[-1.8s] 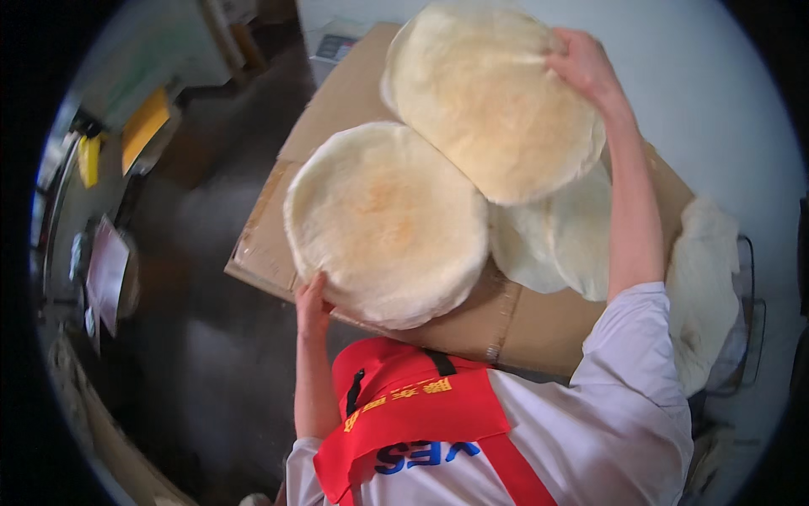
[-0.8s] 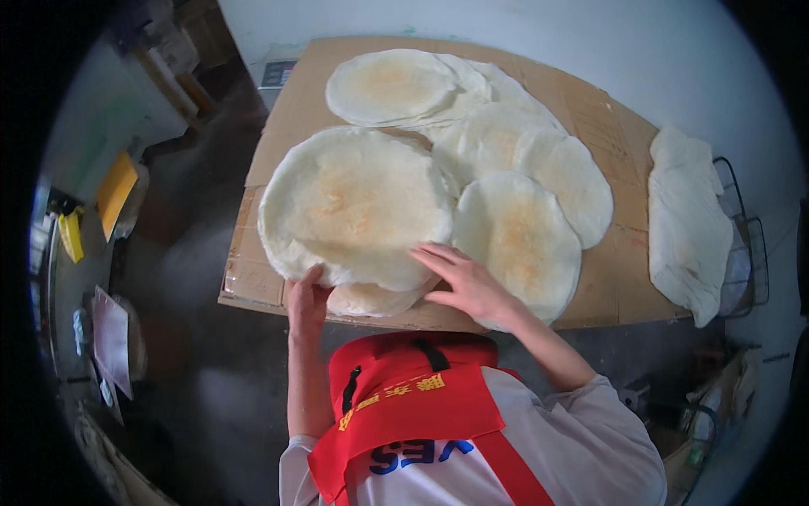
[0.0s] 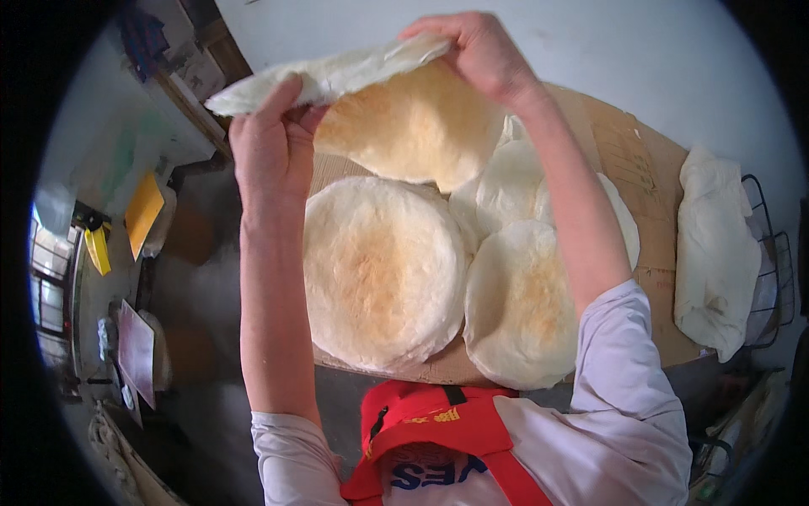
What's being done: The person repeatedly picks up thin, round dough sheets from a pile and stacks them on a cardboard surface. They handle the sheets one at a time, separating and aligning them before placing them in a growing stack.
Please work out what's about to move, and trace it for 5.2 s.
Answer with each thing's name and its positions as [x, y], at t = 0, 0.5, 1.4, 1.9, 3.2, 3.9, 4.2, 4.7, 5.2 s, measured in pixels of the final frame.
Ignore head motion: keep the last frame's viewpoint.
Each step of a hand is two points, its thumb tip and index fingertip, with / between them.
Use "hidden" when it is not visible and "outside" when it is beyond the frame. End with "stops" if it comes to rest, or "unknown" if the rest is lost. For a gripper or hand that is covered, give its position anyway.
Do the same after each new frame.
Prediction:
thin round dough sheet: [392, 108] [452, 135] [569, 156] stops
thin round dough sheet: hidden hidden [376, 267] [373, 270] [379, 265] [571, 122] [543, 114] [491, 116] [491, 116]
left hand: [289, 77]/[293, 70] [410, 35]/[409, 32] [272, 291]/[278, 287] [320, 341]/[331, 332] [319, 316]/[329, 318] [311, 329]/[319, 329] [305, 344]/[314, 343] [308, 345]/[317, 345] [296, 327]/[301, 322]
right hand: [436, 53]/[403, 41] [548, 62]/[520, 52] [573, 224]/[572, 210] [358, 348]/[353, 330] [340, 336]/[334, 313] [603, 70]/[600, 67] [540, 38]/[546, 40] [382, 279]/[377, 259] [363, 313]/[352, 294]

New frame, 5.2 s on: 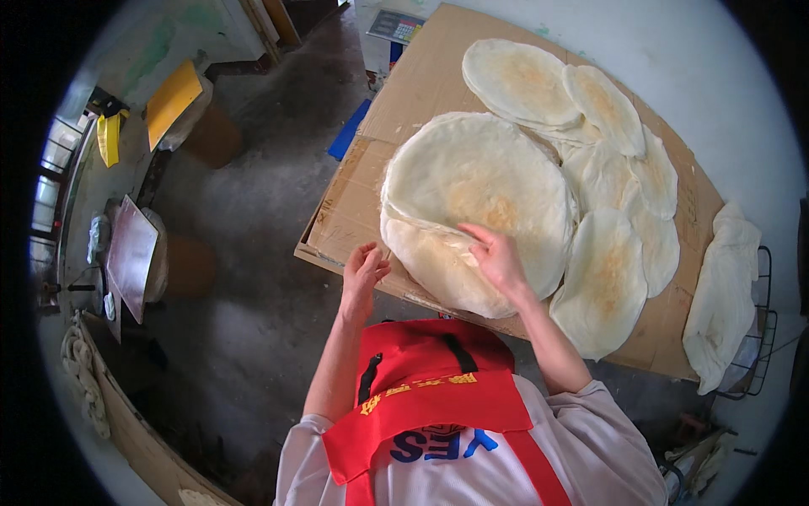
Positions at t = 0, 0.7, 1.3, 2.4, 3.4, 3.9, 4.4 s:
thin round dough sheet: [478, 202] [479, 201] [493, 199] [547, 132] stops
pile of round dough sheets: [475, 215] [473, 220] [475, 226] [398, 243] stops
thin round dough sheet: hidden hidden hidden [393, 243] [390, 229] [551, 81] [565, 237]
left hand: [379, 249]/[380, 245] [403, 232]/[400, 233] [404, 228]/[398, 224] [314, 323]/[317, 319] [358, 310]/[364, 307] [355, 317]/[355, 312] [348, 333]/[344, 312]
right hand: [473, 250]/[464, 227] [518, 216]/[508, 196] [537, 208]/[525, 183] [504, 223]/[503, 197] [413, 289]/[411, 284] [650, 49]/[648, 38] [514, 291]/[515, 259]

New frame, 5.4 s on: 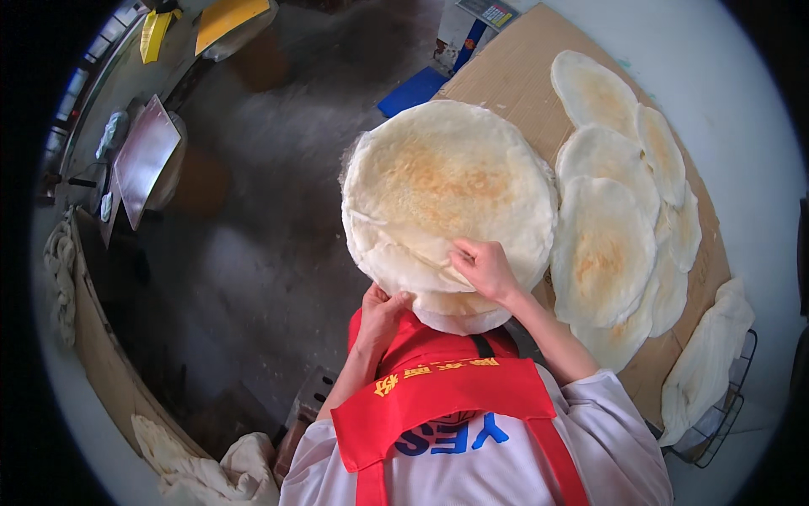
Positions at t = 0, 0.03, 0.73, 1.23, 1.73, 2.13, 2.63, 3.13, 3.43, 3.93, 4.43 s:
thin round dough sheet: [449, 196] [449, 196] [625, 53] [630, 160] [630, 160] [630, 160] hidden hidden hidden hidden hidden
thin round dough sheet: hidden hidden [455, 211] [455, 211] [460, 178] [576, 41] [581, 114] stops
thin round dough sheet: hidden hidden hidden hidden hidden [451, 206] [451, 206] [454, 207] [454, 202] [451, 188] [450, 188]
left hand: [408, 291]/[404, 274] [408, 291]/[404, 274] [395, 295]/[390, 272] [387, 314]/[383, 267] [397, 294]/[392, 265] [396, 287]/[391, 264] [342, 280]/[353, 275] [345, 268]/[393, 253] [390, 270]/[402, 242] [416, 271]/[401, 243] [415, 268]/[401, 243]
right hand: [445, 272]/[446, 258] [442, 274]/[443, 259] [716, 60]/[706, 44] [550, 255]/[550, 209] [502, 204]/[482, 194] [658, 11]/outside [627, 200]/[627, 168] [474, 290]/[468, 255] [467, 299]/[466, 253] [458, 274]/[453, 261] [453, 269]/[457, 262]

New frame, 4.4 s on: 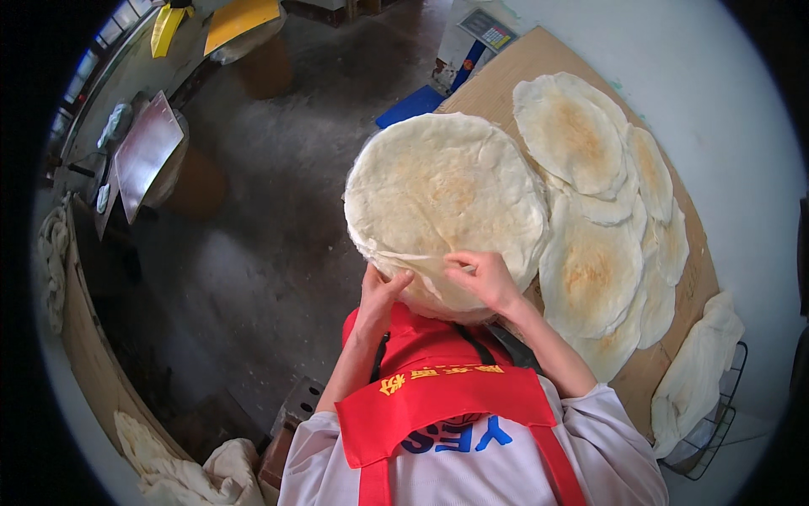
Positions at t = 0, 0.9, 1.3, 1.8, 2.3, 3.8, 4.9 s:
thin round dough sheet: [446, 199] [619, 108] [617, 184] [575, 224] stops
thin round dough sheet: hidden [428, 203] [428, 203] [427, 199] [427, 192] [671, 243] [671, 243]
left hand: [411, 273]/[397, 250] [351, 228]/[347, 213] [345, 268]/[345, 267] [358, 267]/[360, 272] [381, 290]/[389, 288] [362, 285]/[363, 275] [392, 264]/[389, 256]
right hand: [447, 274]/[451, 269] [696, 85]/[693, 86] [616, 250]/[613, 241] [433, 297]/[433, 266] [432, 287]/[427, 262] [448, 288]/[440, 254] [444, 262]/[436, 253]

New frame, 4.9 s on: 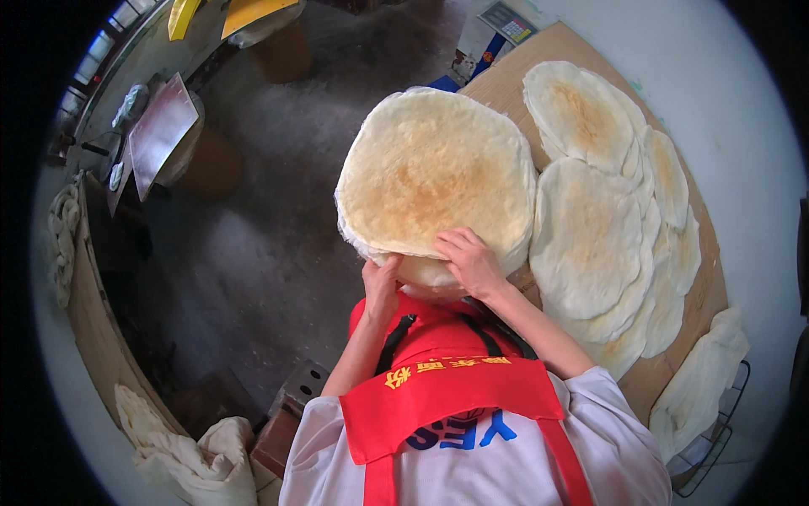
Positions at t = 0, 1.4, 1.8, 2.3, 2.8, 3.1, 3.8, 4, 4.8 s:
thin round dough sheet: [436, 177] [605, 305] stops
thin round dough sheet: hidden [442, 186] [439, 180] [438, 174] [501, 100] [582, 5] [592, 77] stops
left hand: [397, 251]/[395, 243] [403, 257]/[405, 240] [405, 256]/[405, 239] [388, 259]/[389, 248] [380, 265]/[380, 252] [370, 258]/[376, 250] [343, 246]/[366, 230] [339, 230]/[364, 215] [388, 216]/[387, 193]
right hand: [449, 252]/[441, 243] [450, 281]/[457, 242] [438, 261]/[432, 246] [441, 226]/[439, 223] [560, 38]/[554, 37] outside [435, 177]/[437, 187] [399, 178]/[408, 182] [402, 207]/[400, 187]

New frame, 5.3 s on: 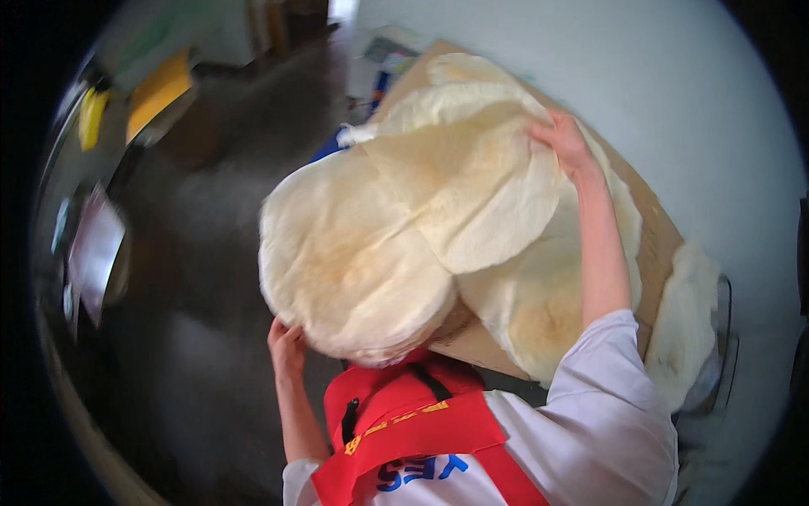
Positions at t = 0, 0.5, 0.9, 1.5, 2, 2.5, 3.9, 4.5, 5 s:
thin round dough sheet: [461, 177] [642, 197] [589, 312] [598, 314] stops
thin round dough sheet: [354, 253] [354, 253] [354, 253] [362, 247] [356, 253] [354, 255] [362, 252] [530, 159] [475, 112]
left hand: [300, 326]/[294, 308] [280, 322]/[273, 296] [276, 314]/[271, 293] [301, 309]/[290, 277] [314, 313]/[299, 289] [307, 318]/[304, 299] [273, 291]/[285, 296] [270, 303]/[281, 303] [304, 330]/[305, 316]
right hand: [531, 129]/[523, 116] [680, 239]/[673, 216] [578, 366]/[579, 353] [349, 326]/[351, 287] [336, 320]/[328, 308] [324, 319]/[323, 299] [326, 281]/[323, 272] [604, 104]/[595, 101] [438, 142]/[432, 141]

